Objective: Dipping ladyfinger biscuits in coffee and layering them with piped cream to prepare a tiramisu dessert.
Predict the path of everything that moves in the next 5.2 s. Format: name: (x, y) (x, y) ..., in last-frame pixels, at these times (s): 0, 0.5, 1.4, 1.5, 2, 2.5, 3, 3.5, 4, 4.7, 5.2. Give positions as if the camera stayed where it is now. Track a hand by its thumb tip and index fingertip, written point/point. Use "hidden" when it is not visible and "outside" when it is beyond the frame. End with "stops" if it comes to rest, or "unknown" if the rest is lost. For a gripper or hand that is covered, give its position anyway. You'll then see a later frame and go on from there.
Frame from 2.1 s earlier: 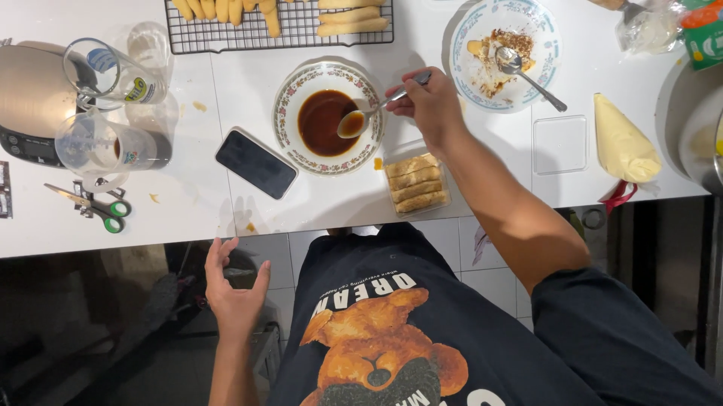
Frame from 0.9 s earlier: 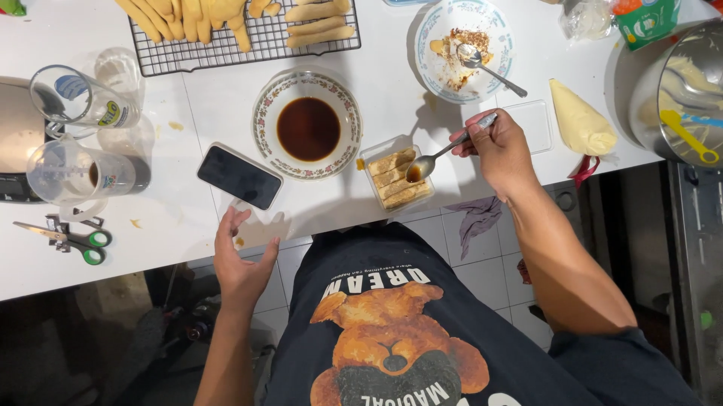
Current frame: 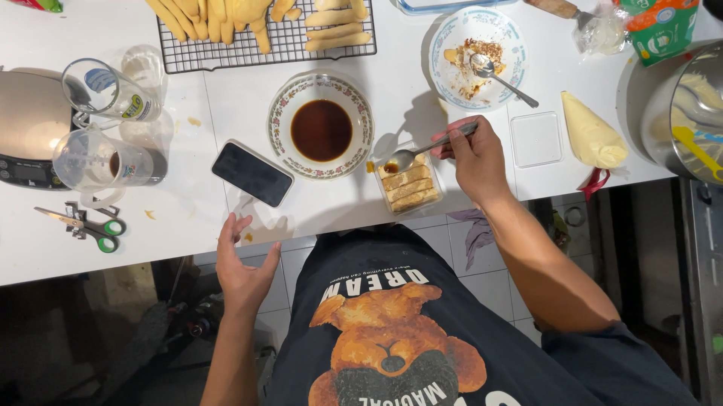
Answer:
long metal spoon: (429, 148) (442, 151) (443, 164) (434, 156) (355, 116) (449, 149) (474, 181) (445, 176) (354, 117) (442, 153) (453, 160)
left hand: (278, 246)/(231, 214) (278, 243)/(232, 209) (261, 244)/(216, 212) (256, 245)/(210, 214) (219, 265)/(164, 240) (235, 242)/(190, 209) (259, 235)/(224, 196) (254, 238)/(218, 203) (229, 261)/(178, 235) (252, 241)/(208, 210) (267, 239)/(226, 203)
right hand: (456, 131)/(447, 132) (474, 142)/(466, 138) (460, 166)/(456, 162) (452, 157)/(448, 153) (382, 104)/(378, 102) (483, 137)/(477, 133) (501, 172)/(495, 173) (463, 169)/(459, 169) (378, 98)/(373, 99) (469, 131)/(463, 131) (474, 142)/(468, 143)

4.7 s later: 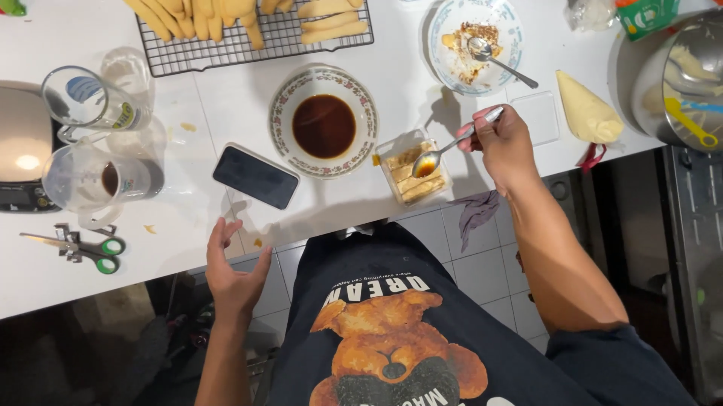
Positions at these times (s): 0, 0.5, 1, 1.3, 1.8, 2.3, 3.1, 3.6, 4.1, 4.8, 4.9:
long metal spoon: (454, 142) (468, 149) (355, 118) (378, 124) (451, 161) (442, 166) (441, 167) (465, 157) (406, 126) (383, 126) (409, 129)
left hand: (268, 249)/(221, 220) (284, 245)/(240, 212) (268, 268)/(216, 244) (269, 267)/(215, 244) (288, 243)/(245, 211) (289, 246)/(247, 215) (295, 248)/(251, 215) (299, 248)/(251, 215) (291, 249)/(242, 219) (259, 248)/(208, 221) (261, 244)/(211, 216)
right hand: (481, 118)/(474, 119) (489, 130)/(482, 131) (377, 98)/(371, 100) (407, 103)/(400, 101) (477, 143)/(468, 143) (460, 150)/(451, 152) (459, 154)/(452, 154) (485, 147)/(477, 146) (434, 120)/(426, 116) (416, 109)/(410, 106) (441, 112)/(436, 107)

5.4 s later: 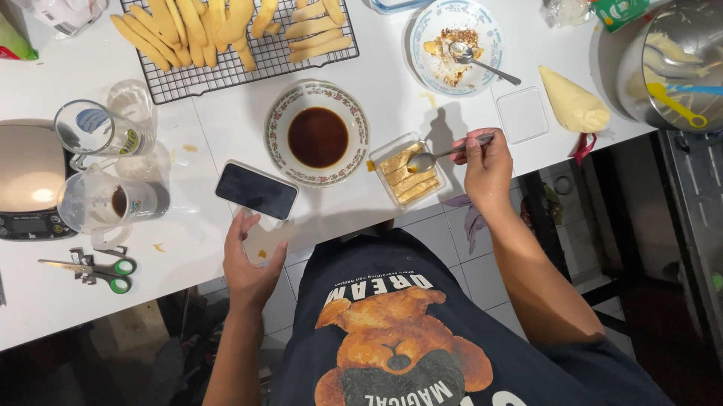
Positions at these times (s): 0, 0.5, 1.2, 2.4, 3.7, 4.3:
long metal spoon: (448, 152) (441, 155) (448, 150) (422, 128) (355, 105) (385, 110)
left hand: (284, 245)/(240, 214) (287, 252)/(240, 222) (285, 253)/(239, 224) (268, 259)/(217, 235) (267, 264)/(217, 241) (261, 267)/(209, 248)
right hand: (476, 139)/(469, 137) (464, 140)/(458, 140) (472, 138)/(466, 137) (452, 110)/(447, 106) (382, 89)/(375, 89) (409, 87)/(404, 87)

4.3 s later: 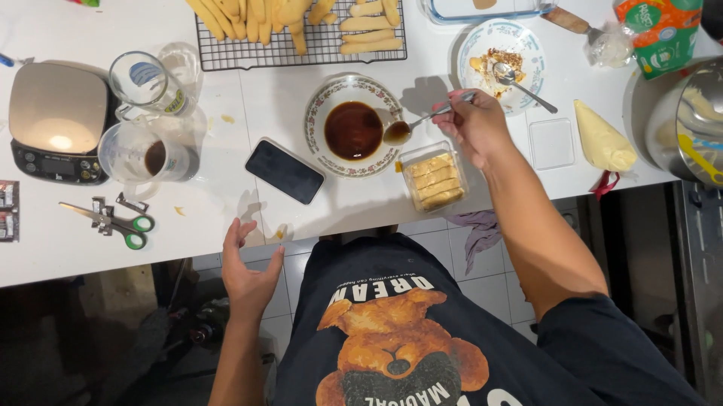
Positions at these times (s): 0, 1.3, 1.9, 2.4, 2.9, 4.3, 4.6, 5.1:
long metal spoon: (427, 116) (508, 149) (477, 156) (450, 134) (384, 117) (376, 125) stops
clear square tiramisu container: (434, 178) (434, 178) (434, 178) (434, 178) (434, 178) (625, 239) (686, 254) (489, 170)
left hand: (281, 248)/(236, 220) (304, 236)/(264, 199) (303, 236)/(264, 200) (299, 249)/(256, 215) (294, 319)/(302, 300) (398, 297)/(541, 249) (395, 350)/(550, 285) (355, 202)/(487, 127)
right hand: (456, 97)/(450, 97) (548, 140)/(542, 136) (513, 146)/(508, 143) (487, 125)/(480, 123) (401, 107)/(399, 104) (654, 308)/(567, 176) (714, 350)/(669, 199) (439, 331)/(661, 63)

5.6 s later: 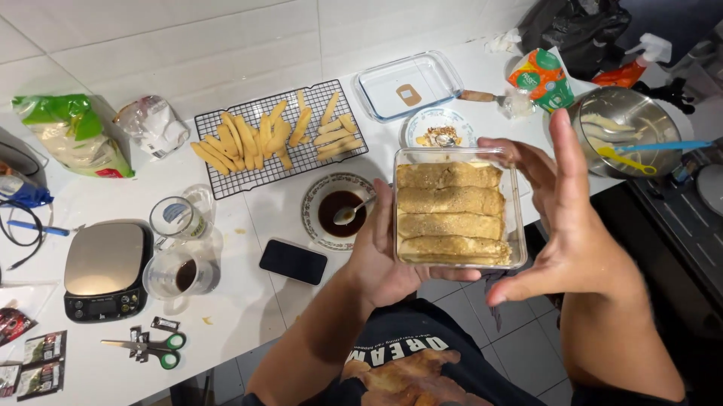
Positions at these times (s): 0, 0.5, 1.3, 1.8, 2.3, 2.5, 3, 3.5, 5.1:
clear square tiramisu container: (456, 209) (465, 212) (485, 205) (485, 205) (485, 205) (485, 205) (485, 205) (485, 205) (646, 190)
piping bag of cream: (541, 169) (541, 169) (541, 169) (546, 168) (549, 169) (547, 173) (577, 204) (605, 218) (690, 236)
left hand: (374, 179)/(464, 175) (435, 203)/(438, 182) (453, 227)/(431, 214) (431, 248)/(410, 232) (568, 147)/(535, 167) (564, 151)/(534, 172) (589, 201)/(556, 200) (636, 225)/(606, 210) (635, 220)/(620, 124)
right hand: (488, 298)/(561, 116) (470, 248)/(513, 175) (576, 179)/(563, 190) (585, 163)/(570, 179) (576, 179)/(566, 189) (575, 189)/(568, 193) (617, 200)/(587, 197) (629, 216)/(613, 204) outside/(660, 217)

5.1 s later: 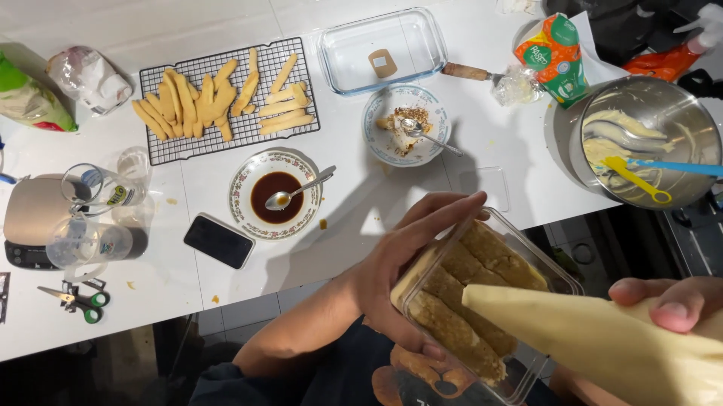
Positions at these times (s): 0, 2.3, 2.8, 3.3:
clear square tiramisu container: (483, 302) (460, 299) stops
piping bag of cream: (604, 336) hidden hidden (558, 351)
left hand: (435, 350)/(475, 198) (418, 351)/(443, 197) (419, 360)/(443, 205) (415, 362)/(441, 207)

